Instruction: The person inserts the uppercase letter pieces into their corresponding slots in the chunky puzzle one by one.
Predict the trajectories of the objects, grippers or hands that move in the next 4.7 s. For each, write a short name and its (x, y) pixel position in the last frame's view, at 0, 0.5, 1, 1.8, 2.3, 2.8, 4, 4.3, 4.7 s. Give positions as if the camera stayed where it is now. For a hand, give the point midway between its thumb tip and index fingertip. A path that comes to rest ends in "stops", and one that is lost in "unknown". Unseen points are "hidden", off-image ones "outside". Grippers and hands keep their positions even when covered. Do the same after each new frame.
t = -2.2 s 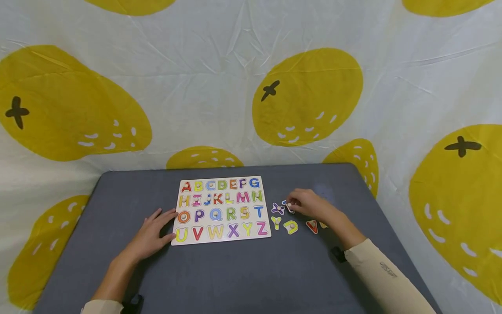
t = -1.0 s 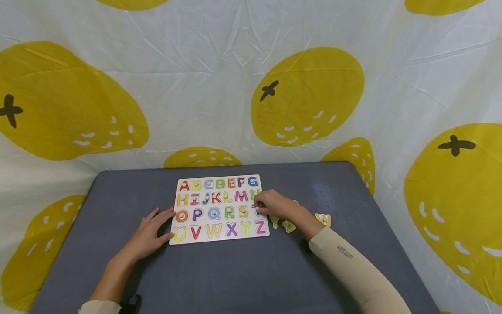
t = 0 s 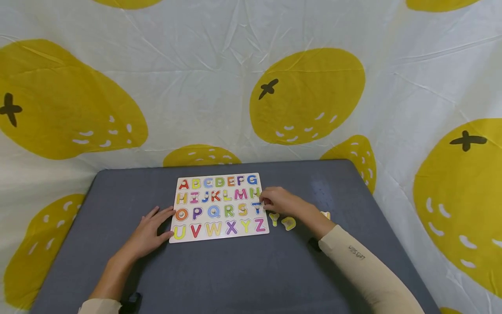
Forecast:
yellow letter U piece: (289, 223) (289, 223) (287, 224) (287, 223) (276, 218) (255, 219) (190, 230) (183, 232) (177, 232)
right hand: (267, 207) (286, 217) (295, 224) (294, 224) (282, 220) (260, 220) (195, 232) (189, 232) (183, 233)

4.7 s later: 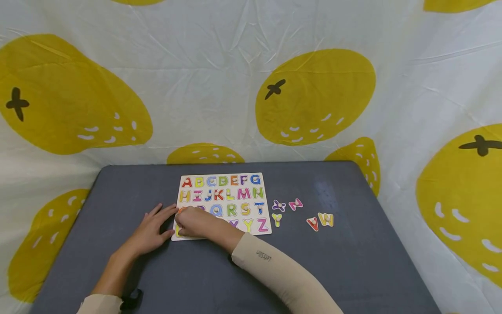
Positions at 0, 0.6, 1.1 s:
right hand: (186, 232) (184, 230) (199, 221)

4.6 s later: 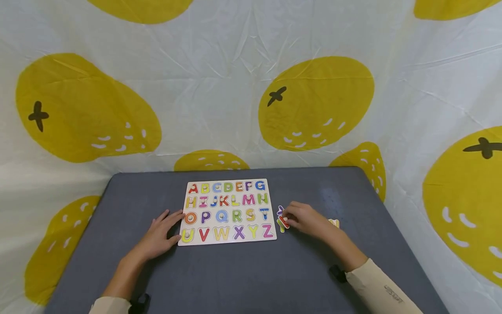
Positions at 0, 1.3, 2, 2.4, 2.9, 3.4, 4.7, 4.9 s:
red letter V piece: (284, 221) (204, 231) stops
right hand: (289, 221) (208, 231) (207, 233) (207, 232) (223, 223) (273, 214) (337, 226) (338, 227)

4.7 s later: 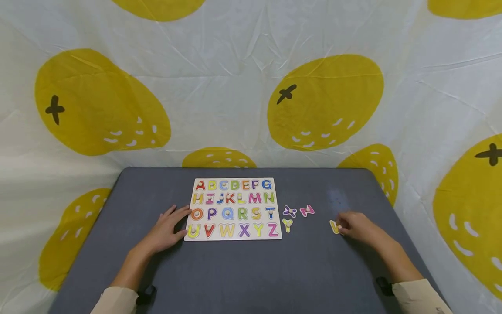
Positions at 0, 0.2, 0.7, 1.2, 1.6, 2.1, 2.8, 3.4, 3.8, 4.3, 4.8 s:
yellow-orange letter W piece: (336, 227) (336, 226) (330, 219) (307, 213) (280, 215) (245, 225) (223, 229) stops
right hand: (344, 229) (344, 230) (339, 222) (316, 216) (287, 218) (253, 226) (231, 230) (229, 230) (231, 229) (257, 217) (292, 207)

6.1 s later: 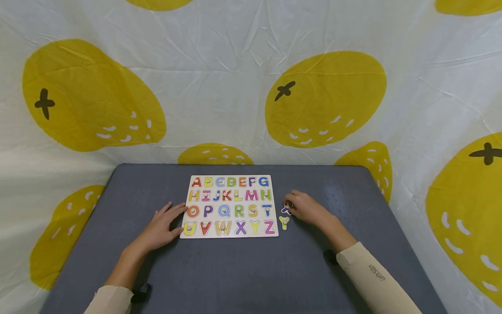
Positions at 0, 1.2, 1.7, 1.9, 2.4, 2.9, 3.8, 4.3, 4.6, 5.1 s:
purple letter X piece: (286, 208) (267, 211) (249, 223) (242, 226) stops
right hand: (291, 209) (271, 213) (254, 223) (249, 225) (244, 228) (244, 227) (283, 210) (291, 223) stops

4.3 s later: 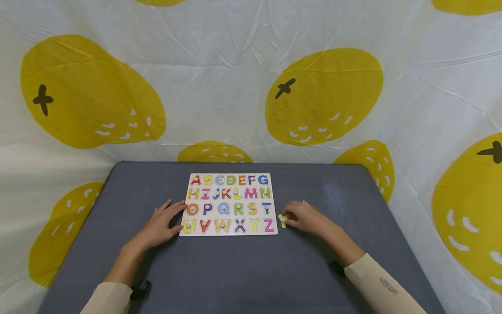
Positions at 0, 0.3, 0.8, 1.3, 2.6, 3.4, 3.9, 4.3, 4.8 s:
yellow-green letter Y piece: (283, 220) (283, 220) (281, 220) (267, 222) (254, 224) stops
right hand: (290, 221) (289, 223) (287, 222) (273, 223) (268, 219) (306, 205) (309, 206) (309, 207) (307, 210)

